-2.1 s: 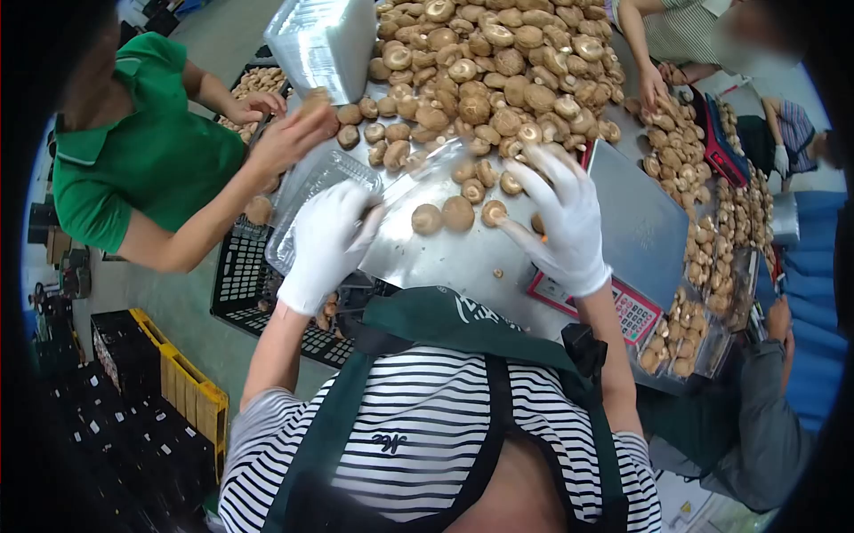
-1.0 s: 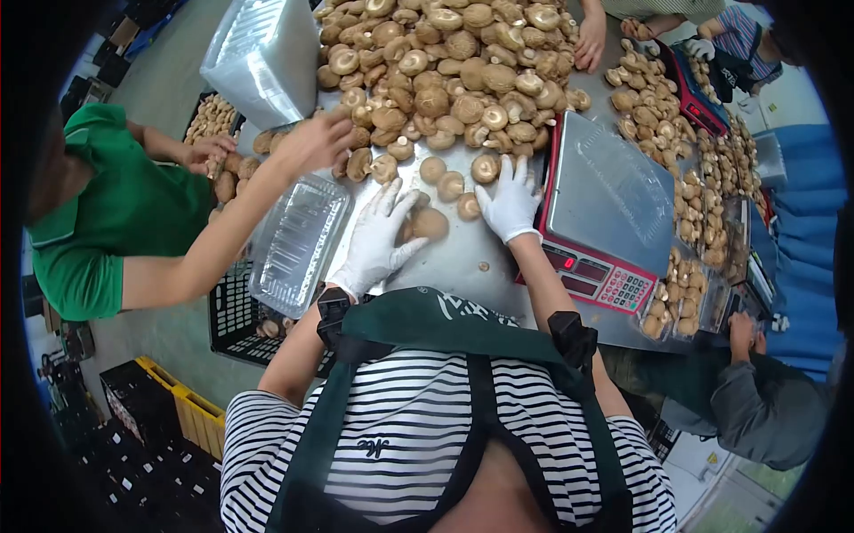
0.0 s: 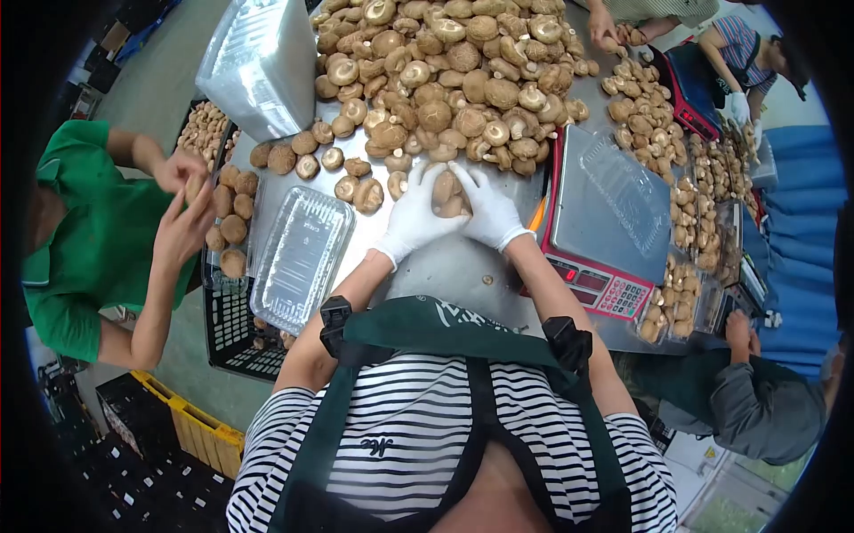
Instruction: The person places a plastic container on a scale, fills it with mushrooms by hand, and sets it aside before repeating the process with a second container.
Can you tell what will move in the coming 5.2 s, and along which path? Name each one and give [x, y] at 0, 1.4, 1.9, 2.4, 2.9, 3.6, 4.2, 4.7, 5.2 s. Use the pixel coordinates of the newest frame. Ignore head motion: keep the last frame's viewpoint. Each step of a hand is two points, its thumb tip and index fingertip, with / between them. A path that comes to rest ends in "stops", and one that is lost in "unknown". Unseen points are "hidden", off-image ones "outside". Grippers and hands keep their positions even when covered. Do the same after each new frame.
handful of brown mushrooms: [450, 195] [633, 185] [620, 181] stops
brown shiitake mushroom: hidden hidden hidden hidden hidden hidden [610, 145] [583, 126] [506, 235]
left hand: [462, 221]/[441, 166] [616, 162]/[626, 142] [605, 141]/[609, 126] [615, 139]/[606, 132] [667, 156]/[662, 151] [608, 142]/[609, 144] [615, 135]/[613, 136] [587, 112]/[589, 115] [527, 211]/[536, 219]
right hand: [458, 221]/[453, 166] [657, 206]/[667, 186] [640, 190]/[655, 166] [658, 190]/[678, 167] [670, 192]/[689, 165] [640, 200]/[649, 184] [659, 211]/[654, 203] [665, 214]/[669, 205] [602, 233]/[621, 201]

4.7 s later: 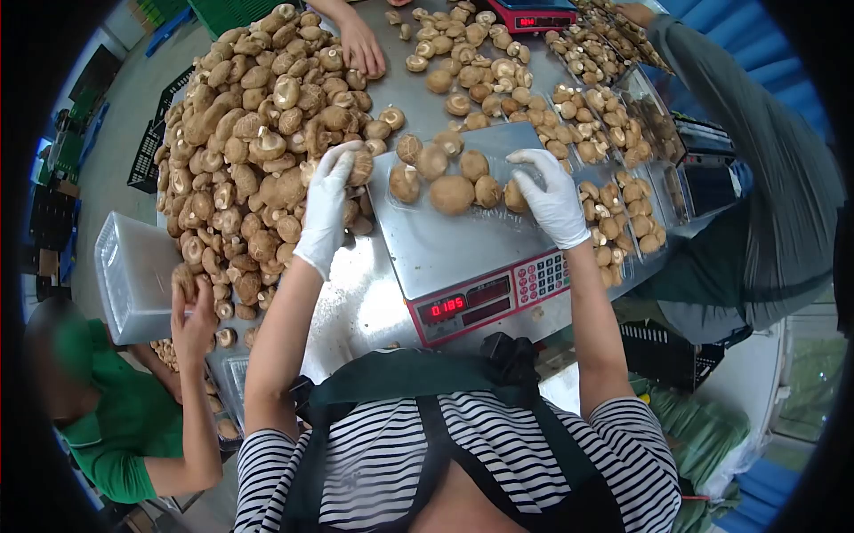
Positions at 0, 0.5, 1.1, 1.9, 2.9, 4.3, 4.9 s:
brown shiitake mushroom: [358, 167] [336, 340] [321, 453] hidden hidden hidden hidden
few brown mushrooms: hidden hidden hidden hidden [331, 328] [308, 359] [317, 353]
brown shiitake mushroom: hidden hidden hidden hidden [337, 321] [282, 319] [315, 330]
left hand: [347, 153]/[360, 147] [332, 314]/[355, 306] [318, 457]/[325, 450] [275, 268]/[260, 235] [337, 344]/[323, 320] [312, 367]/[295, 354] [321, 360]/[303, 339]
right hand: [513, 177]/[514, 160] [422, 277]/[408, 240] [319, 354]/[295, 339] [316, 278]/[292, 258] [338, 326]/[329, 309] [283, 336]/[280, 317] [295, 326]/[288, 308]

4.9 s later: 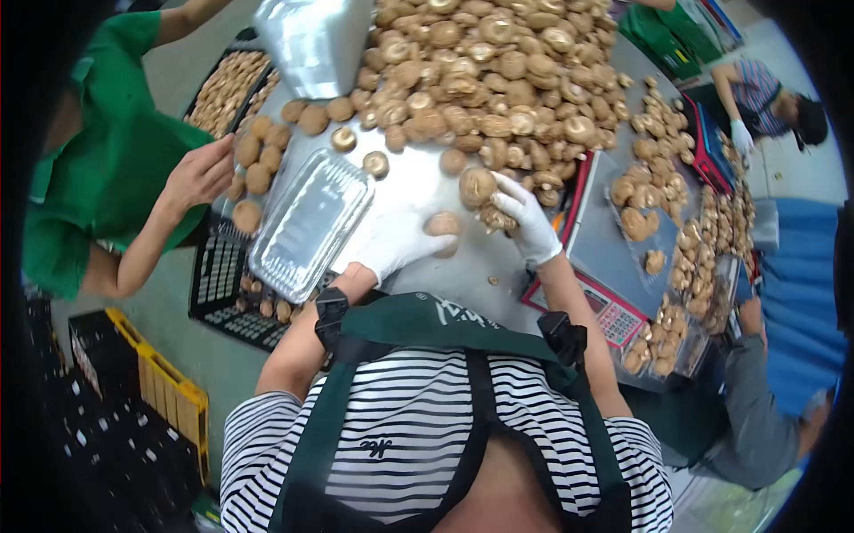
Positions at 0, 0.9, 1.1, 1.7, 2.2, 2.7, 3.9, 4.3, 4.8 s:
few brown mushrooms: [443, 231] [499, 203] [612, 209] [661, 241] hidden hidden hidden hidden hidden
brown shiitake mushroom: [494, 213] [665, 231] [673, 239] [673, 255] [687, 258] hidden hidden hidden hidden
brown shiitake mushroom: hidden [523, 227] [523, 227] [523, 227] [523, 227] [523, 227] [522, 224] [575, 224] [641, 226]
left hand: [449, 238]/[436, 208] [505, 209]/[510, 172] [614, 229]/[628, 206] [652, 260]/[671, 248] [672, 245]/[679, 237] [703, 167]/[693, 161] [538, 110]/[541, 110] [465, 173]/[475, 180] [590, 210]/[593, 212]
right hand: [491, 194]/[478, 175] [667, 236]/[671, 225] [673, 238]/[675, 224] [671, 258]/[679, 246] [681, 269]/[696, 260] [699, 261]/[713, 250] [549, 249]/[554, 230] [496, 229]/[499, 212] [650, 239]/[668, 224]

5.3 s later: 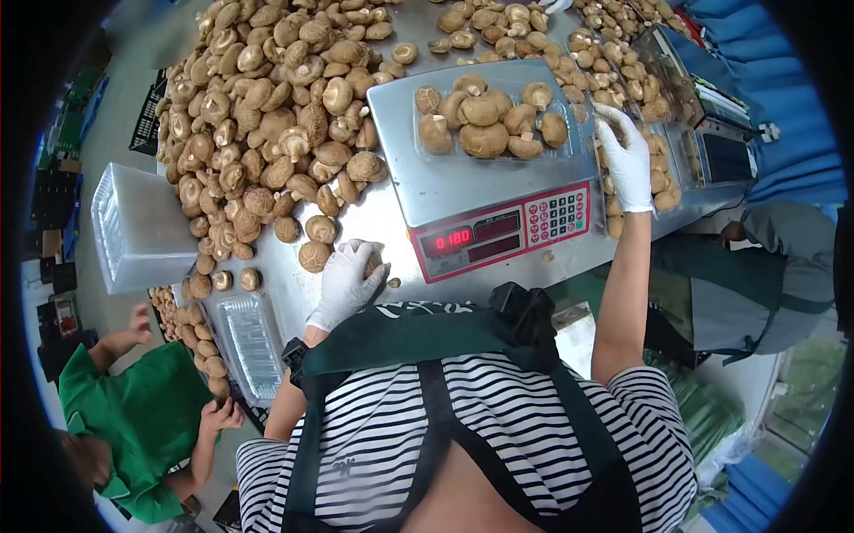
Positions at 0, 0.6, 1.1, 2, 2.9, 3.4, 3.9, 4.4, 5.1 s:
clear plastic tray: [491, 121] [499, 128] [593, 86] hidden hidden hidden hidden hidden hidden
empty clear plastic tray: hidden hidden hidden [224, 346] [244, 356] [230, 390] [265, 313] [200, 337] [254, 347]
handful of brown mushrooms: [480, 124] [505, 122] [598, 72] hidden hidden hidden hidden hidden hidden
left hand: [382, 267]/[377, 251] [415, 131]/[416, 134] [546, 39]/[545, 38] [260, 193]/[253, 189] [268, 334]/[267, 337] [241, 354]/[235, 354] [265, 331]/[256, 335] [194, 380]/[192, 381] [245, 364]/[238, 361]
right hand: [596, 121]/[596, 107] [585, 143]/[586, 141] [637, 141]/[639, 142] [620, 92]/[618, 81] [379, 139]/[363, 118] [308, 255]/[270, 235] [277, 273]/[254, 248] [255, 302]/[255, 303] [203, 295]/[199, 291]

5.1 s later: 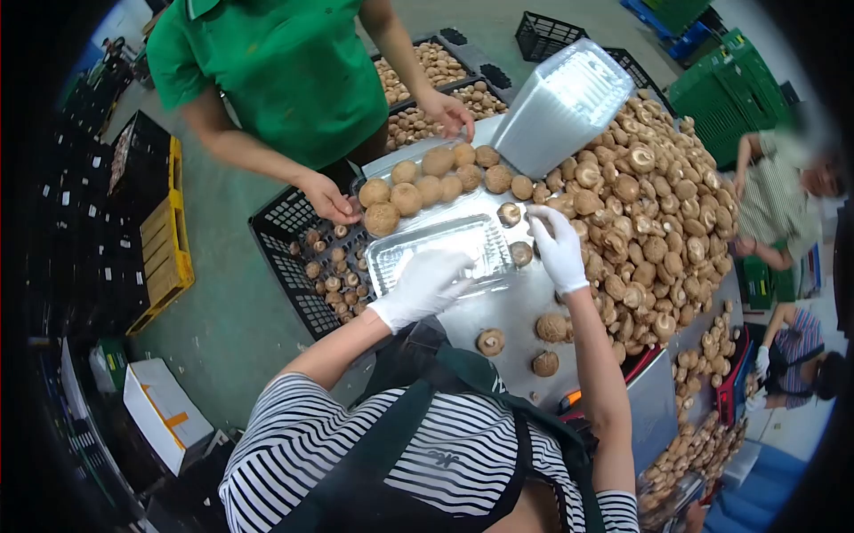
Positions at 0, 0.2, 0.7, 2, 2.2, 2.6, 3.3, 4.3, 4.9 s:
clear tray of large mushrooms: [420, 187] [423, 186] [420, 184] [662, 390] [650, 425] [651, 431] [647, 431] [651, 421] [651, 421]
empty clear plastic tray: [447, 260] [415, 197] stops
large brown shiitake mushroom: [380, 220] [380, 220] [376, 215] [654, 369] [649, 402] [656, 412] [658, 412] [603, 334] [503, 286]
left hand: [467, 280]/[464, 267] [358, 235]/[355, 231] [358, 210]/[356, 213] [648, 330]/[645, 331] [652, 374]/[648, 371] [637, 407]/[664, 390] [638, 413]/[660, 384] [582, 313]/[587, 309] [490, 289]/[495, 264]
right hand: [533, 223]/[530, 211] [492, 176]/[494, 167] [481, 162]/[479, 161] [661, 441]/[669, 432] [641, 469]/[649, 463] [631, 472]/[649, 470] [629, 467]/[642, 469] [591, 372]/[618, 347] [503, 328]/[510, 295]

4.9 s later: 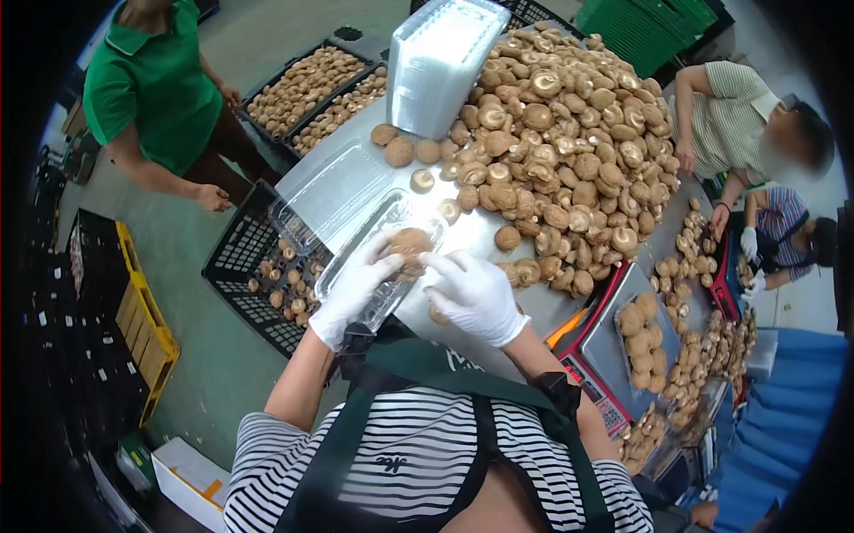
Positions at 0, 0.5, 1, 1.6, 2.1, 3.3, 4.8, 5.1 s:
large brown shiitake mushroom: [408, 249] [263, 296] hidden hidden hidden hidden hidden hidden
large brown shiitake mushroom: hidden hidden hidden [477, 166] [510, 190] [483, 239] [506, 279] [510, 278]
left hand: [403, 257]/[408, 232] [264, 296]/[264, 292] [252, 234]/[249, 224] [471, 176]/[470, 156] [496, 194]/[516, 190] [319, 261]/[313, 248] [486, 215]/[490, 196] [502, 192]/[494, 192]
right hand: [431, 292]/[424, 256] [517, 185]/[522, 172] [516, 200]/[522, 177] [493, 244]/[495, 221] [518, 233]/[545, 188] [476, 258]/[485, 216] [474, 321]/[483, 283] [505, 312]/[522, 279]

